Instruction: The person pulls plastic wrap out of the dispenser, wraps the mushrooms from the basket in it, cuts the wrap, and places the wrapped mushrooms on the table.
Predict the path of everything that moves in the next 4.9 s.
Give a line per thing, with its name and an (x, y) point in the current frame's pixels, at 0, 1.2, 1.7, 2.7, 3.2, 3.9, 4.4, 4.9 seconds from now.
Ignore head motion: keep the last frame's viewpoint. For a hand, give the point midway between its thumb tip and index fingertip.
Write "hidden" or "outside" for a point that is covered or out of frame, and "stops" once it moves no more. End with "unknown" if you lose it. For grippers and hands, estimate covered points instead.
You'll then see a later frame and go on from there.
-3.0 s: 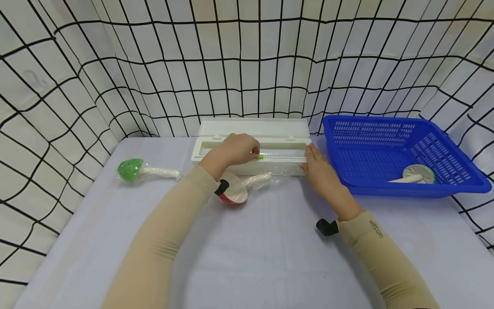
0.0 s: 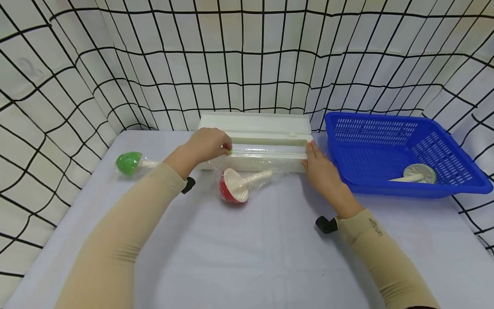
green slide cutter: (230, 152) hidden (197, 151) stops
clear plastic wrap sheet: (255, 172) (255, 172) (255, 172) (251, 171) (247, 172) (244, 174) (246, 177) (249, 184)
right hand: (296, 152) (295, 152) (296, 152) (289, 158) (285, 164) (274, 162) (273, 164) (259, 175)

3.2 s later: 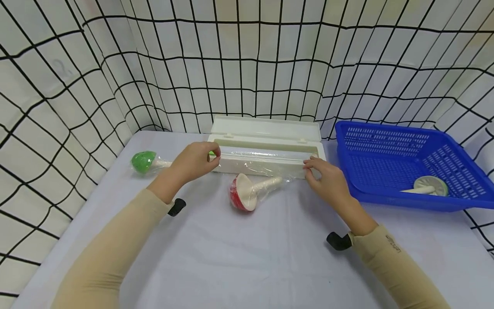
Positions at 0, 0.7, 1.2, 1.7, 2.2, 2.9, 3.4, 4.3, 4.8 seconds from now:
clear plastic wrap sheet: (261, 174) (258, 176) (259, 179) (260, 186) (260, 187) (256, 190) (255, 189) stops
left hand: (209, 159) (210, 163) (217, 166) (226, 176) (231, 180) (224, 183) (223, 178) (229, 180) (228, 176)
right hand: (296, 169) (285, 167) (284, 168) (270, 178) (268, 191) (258, 200) (259, 198) (262, 197) (266, 187)

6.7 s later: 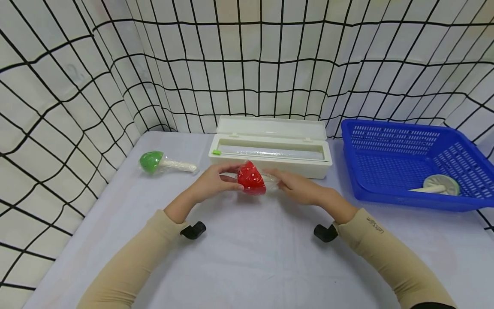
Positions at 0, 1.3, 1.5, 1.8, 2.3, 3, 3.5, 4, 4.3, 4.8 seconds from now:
left hand: (235, 175) (226, 175) (227, 175) (227, 177) (226, 177) (223, 177) (221, 177) (218, 171) stops
right hand: (259, 178) (261, 177) (262, 174) (258, 178) (258, 181) (270, 184) (266, 187) (266, 184) stops

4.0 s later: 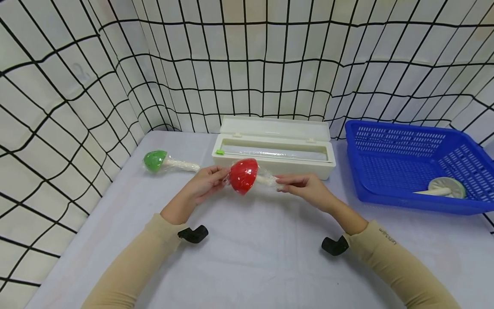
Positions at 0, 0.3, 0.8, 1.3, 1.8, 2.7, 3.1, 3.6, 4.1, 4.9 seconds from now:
red-capped toy mushroom: (250, 177) (252, 176) (252, 175) (252, 174) (250, 175) (245, 172) (242, 170) (239, 164) (237, 165) (200, 162)
clear plastic wrap sheet: (258, 177) (260, 177) (260, 176) (261, 175) (259, 177) (254, 173) (251, 172) (246, 167) (243, 170) (204, 168)
left hand: (221, 171) (222, 171) (223, 170) (221, 170) (220, 169) (215, 165) (211, 165) (211, 164) (215, 166) (181, 161)
right hand: (270, 185) (272, 183) (272, 184) (273, 183) (267, 184) (263, 183) (260, 183) (254, 181) (248, 186) (275, 163)

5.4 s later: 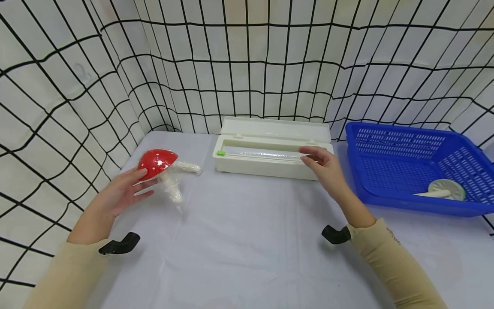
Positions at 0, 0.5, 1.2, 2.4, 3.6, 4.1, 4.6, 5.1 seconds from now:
red-capped toy mushroom: (161, 171) (135, 175) (132, 181) (144, 186) (133, 182) stops
clear plastic wrap sheet: (166, 177) (142, 179) (139, 184) (147, 188) (139, 185) stops
left hand: (141, 169) (117, 172) (111, 183) (132, 156) (223, 143) (223, 144) (220, 142) (219, 138)
right hand: (291, 154) (299, 150) (304, 151) (307, 152) (305, 155) (302, 154) (312, 141) (315, 135)

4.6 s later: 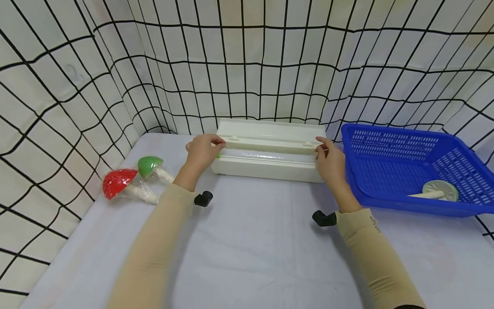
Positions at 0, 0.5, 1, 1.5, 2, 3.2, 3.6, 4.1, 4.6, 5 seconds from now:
clear plastic wrap sheet: (269, 154) (269, 152) (269, 150) (269, 146) (269, 142) (272, 131) (272, 129) (272, 130) (273, 142) (272, 165)
left hand: (216, 144) (215, 140) (212, 135) (207, 133) (204, 128) (197, 105) (193, 100) (188, 101) (191, 126) (190, 166)
right hand: (308, 142) (311, 137) (314, 132) (317, 124) (320, 115) (334, 96) (337, 93) (344, 95) (348, 120) (339, 167)

